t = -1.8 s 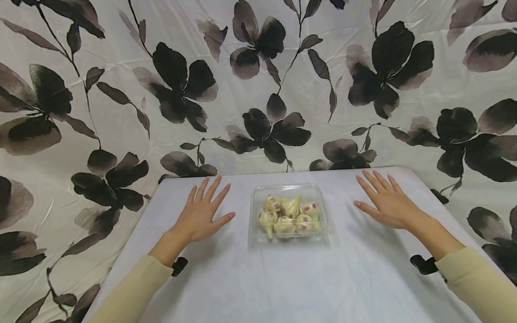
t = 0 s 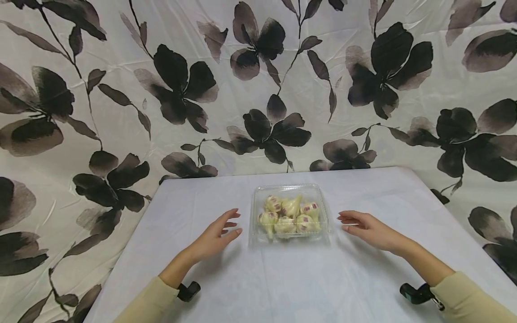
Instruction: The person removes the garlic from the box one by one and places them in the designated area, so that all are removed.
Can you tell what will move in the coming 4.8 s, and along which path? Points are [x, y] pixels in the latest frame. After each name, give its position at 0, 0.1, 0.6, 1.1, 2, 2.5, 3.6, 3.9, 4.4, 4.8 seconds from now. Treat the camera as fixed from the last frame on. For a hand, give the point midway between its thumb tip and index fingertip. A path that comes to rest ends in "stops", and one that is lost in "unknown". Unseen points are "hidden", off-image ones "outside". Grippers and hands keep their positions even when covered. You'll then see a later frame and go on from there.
left hand: [234, 218] [235, 220] [239, 228] [244, 232] [246, 235] stops
right hand: [331, 219] [330, 221] [325, 226] [324, 229] [323, 230] [322, 232] stops

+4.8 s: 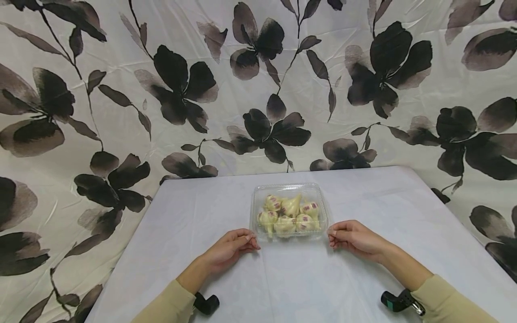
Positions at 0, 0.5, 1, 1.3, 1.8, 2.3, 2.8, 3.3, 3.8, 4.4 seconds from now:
left hand: [248, 236] [248, 237] [247, 240] [247, 241] [245, 233] [244, 222] [253, 219] stops
right hand: [319, 233] [319, 235] [319, 235] [319, 236] [321, 229] [315, 213] [305, 209] [298, 210] stops

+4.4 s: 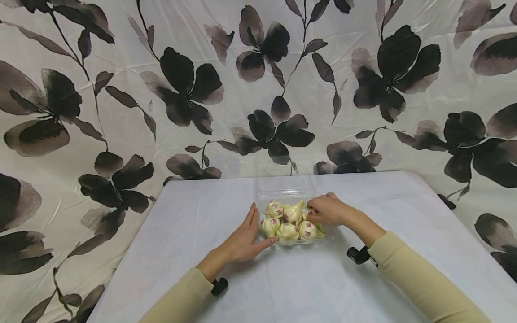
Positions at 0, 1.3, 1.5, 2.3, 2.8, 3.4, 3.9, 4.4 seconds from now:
garlic bulb with purple marks: [311, 214] [316, 205] [319, 201] [334, 188] [342, 187] stops
right hand: [302, 216] [305, 199] [309, 195] [325, 181] [333, 180] [334, 185] [335, 186] [343, 183]

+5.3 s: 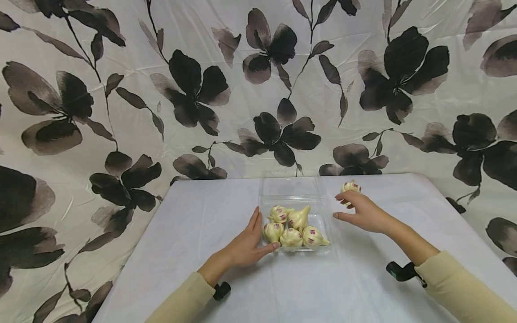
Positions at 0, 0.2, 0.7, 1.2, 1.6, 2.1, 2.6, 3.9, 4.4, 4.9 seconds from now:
garlic bulb with purple marks: [313, 236] [313, 236] [313, 236] [311, 236] [311, 236] [312, 234] [312, 231] [337, 208] [357, 195] [371, 191]
right hand: [326, 207] [317, 215] [302, 230] [298, 235] [298, 235] [301, 230] [301, 229] [327, 203] [347, 188] [363, 183]

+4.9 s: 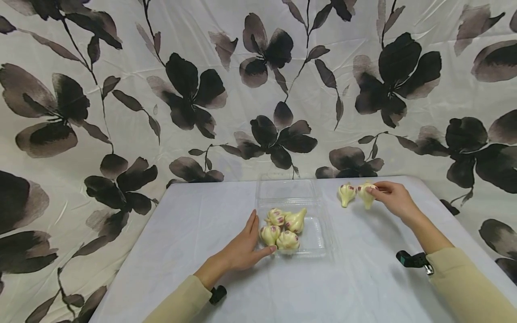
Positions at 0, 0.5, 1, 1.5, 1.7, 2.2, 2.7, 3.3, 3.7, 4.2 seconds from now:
right hand: [359, 186] [365, 186] [365, 185] [363, 185] [364, 184] [370, 184] [373, 185] [350, 201] [335, 210] [315, 221]

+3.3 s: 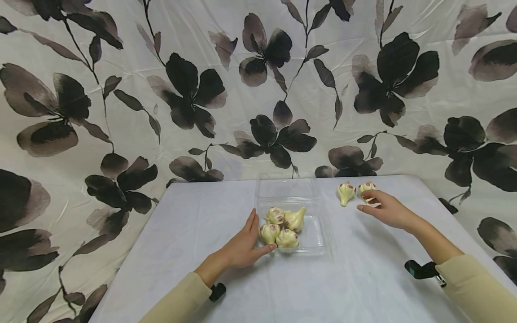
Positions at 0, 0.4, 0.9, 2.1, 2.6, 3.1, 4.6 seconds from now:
garlic bulb with purple marks: [295, 221] [295, 221] [295, 221] [296, 220] [299, 223] [299, 222] [325, 202]
right hand: [349, 199] [334, 209] [314, 219] [286, 220] [289, 223] [287, 221] [316, 199]

